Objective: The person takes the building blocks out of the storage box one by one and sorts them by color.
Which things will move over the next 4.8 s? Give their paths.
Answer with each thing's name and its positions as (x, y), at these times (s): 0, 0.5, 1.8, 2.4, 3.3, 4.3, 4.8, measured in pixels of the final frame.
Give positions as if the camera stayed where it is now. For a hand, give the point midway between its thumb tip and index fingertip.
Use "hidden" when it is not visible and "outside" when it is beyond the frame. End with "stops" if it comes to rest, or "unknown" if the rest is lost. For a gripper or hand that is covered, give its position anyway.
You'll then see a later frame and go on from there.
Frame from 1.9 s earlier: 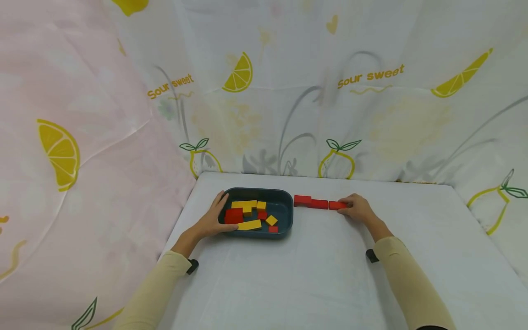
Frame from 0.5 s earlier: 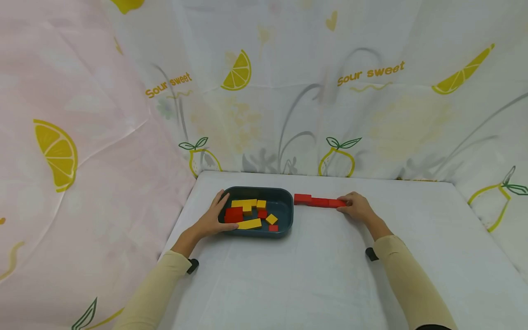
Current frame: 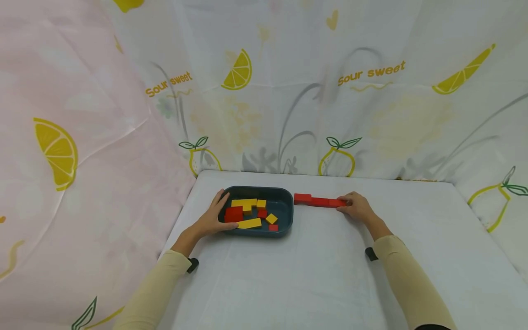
right hand: (334, 204) (334, 204) (334, 204) (334, 204) (336, 203) (296, 196) (259, 207)

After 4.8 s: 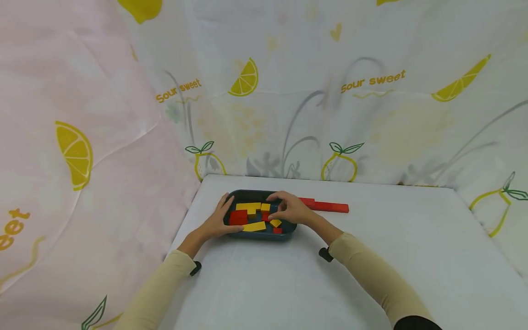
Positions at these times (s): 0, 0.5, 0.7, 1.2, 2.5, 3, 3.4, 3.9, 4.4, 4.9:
red rectangular block: (238, 221) (238, 221) (238, 221) (238, 221) (245, 211) (248, 209) (245, 211) (254, 208) (266, 207) (285, 200)
right hand: (264, 210) (241, 219) (238, 219) (235, 219) (238, 210) (240, 210) (238, 213) (246, 210) (259, 208) (278, 202)

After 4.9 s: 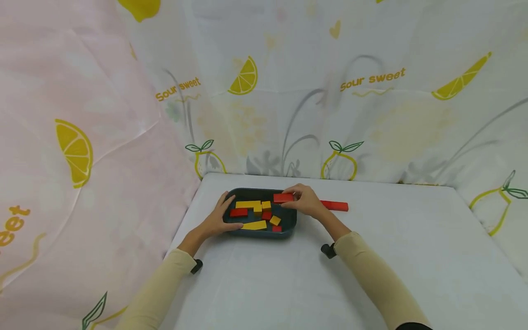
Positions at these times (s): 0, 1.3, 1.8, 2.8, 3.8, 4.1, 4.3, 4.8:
red rectangular block: (284, 198) (360, 201) (362, 208) (358, 206) stops
right hand: (277, 200) (355, 203) (359, 210) (356, 208) stops

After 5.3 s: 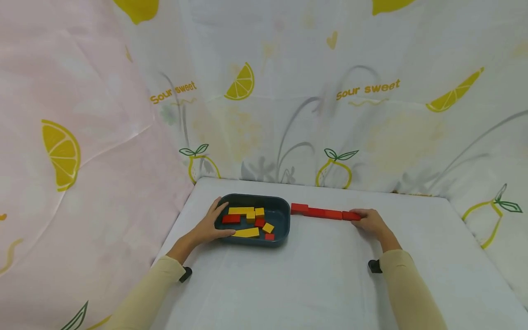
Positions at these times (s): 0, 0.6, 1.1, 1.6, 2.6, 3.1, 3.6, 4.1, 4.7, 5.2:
right hand: (348, 218) (347, 218) (347, 218) (347, 219) (347, 218) (349, 217) (351, 214) (343, 195) (244, 211) (227, 220)

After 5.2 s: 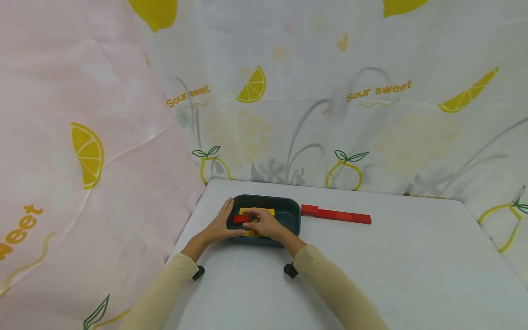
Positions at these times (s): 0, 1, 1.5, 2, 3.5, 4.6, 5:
red rectangular block: (243, 219) (243, 219) (242, 220) (242, 220) (240, 220) (256, 216) (286, 209)
right hand: (238, 220) (238, 219) (238, 220) (236, 222) (235, 223) (252, 216) (282, 212)

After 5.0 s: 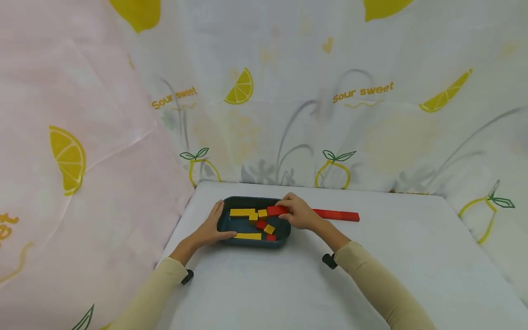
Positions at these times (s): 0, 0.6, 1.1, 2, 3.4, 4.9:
red rectangular block: (276, 210) (328, 210) (359, 209) (373, 218) (367, 217) (367, 217)
right hand: (272, 213) (324, 213) (356, 212) (371, 222) (366, 220) (366, 220)

